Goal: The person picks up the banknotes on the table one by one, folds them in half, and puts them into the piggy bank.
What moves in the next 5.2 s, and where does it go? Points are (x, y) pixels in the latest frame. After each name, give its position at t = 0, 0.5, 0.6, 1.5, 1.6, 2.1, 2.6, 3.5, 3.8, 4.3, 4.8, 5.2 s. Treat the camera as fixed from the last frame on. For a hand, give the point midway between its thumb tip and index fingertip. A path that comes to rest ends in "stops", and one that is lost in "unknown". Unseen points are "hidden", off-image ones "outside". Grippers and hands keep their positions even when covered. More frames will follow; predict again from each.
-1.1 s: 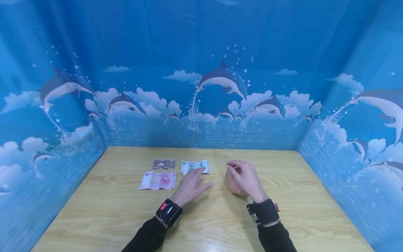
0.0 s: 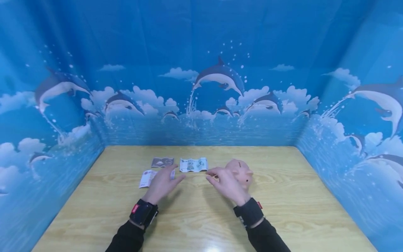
pink 100-yuan banknote: (151, 178) (161, 178) (162, 178) (162, 178) (162, 179) (165, 178) (176, 168) (189, 169) (187, 169) (189, 167) (186, 170) (187, 170)
left hand: (180, 170) (164, 176) (161, 178) (160, 182) (160, 183) (159, 181) (171, 173) (183, 165) (183, 164) (177, 160) (177, 163) (181, 168)
right hand: (204, 176) (196, 185) (194, 186) (180, 189) (180, 189) (180, 188) (181, 178) (191, 164) stops

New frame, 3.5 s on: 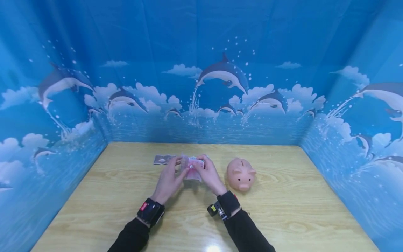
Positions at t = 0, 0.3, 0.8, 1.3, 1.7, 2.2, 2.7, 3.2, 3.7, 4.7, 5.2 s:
left hand: (185, 163) (185, 162) (179, 158) (179, 161) (183, 166) (183, 165) (189, 166) (190, 165) (192, 168) (185, 162) (184, 166)

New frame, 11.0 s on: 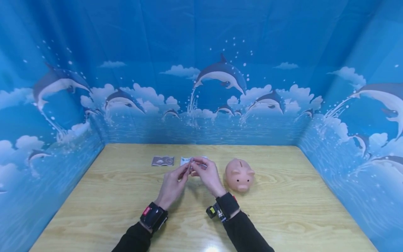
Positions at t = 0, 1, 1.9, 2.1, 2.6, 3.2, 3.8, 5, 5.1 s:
pink 100-yuan banknote: (191, 165) (193, 167) (194, 161) (194, 160) (198, 162) (209, 166) (217, 161) (240, 156) (241, 156)
left hand: (189, 168) (189, 168) (191, 168) (191, 168) (195, 171) (205, 175) (213, 170) (236, 165) (238, 164)
right hand: (190, 162) (192, 163) (189, 162) (189, 162) (193, 165) (204, 170) (212, 164) (235, 160) (237, 159)

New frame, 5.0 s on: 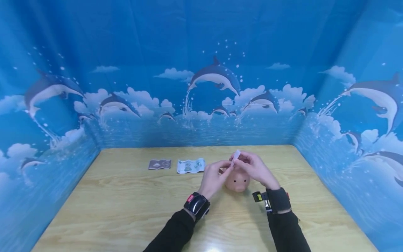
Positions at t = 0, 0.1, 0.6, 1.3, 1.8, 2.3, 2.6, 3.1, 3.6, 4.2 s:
pink 100-yuan banknote: (236, 157) (237, 157) (242, 155) (241, 156) (240, 158) (239, 160) (239, 161) (239, 163) (239, 164) hidden
left hand: (232, 166) (234, 165) (239, 165) (240, 169) stops

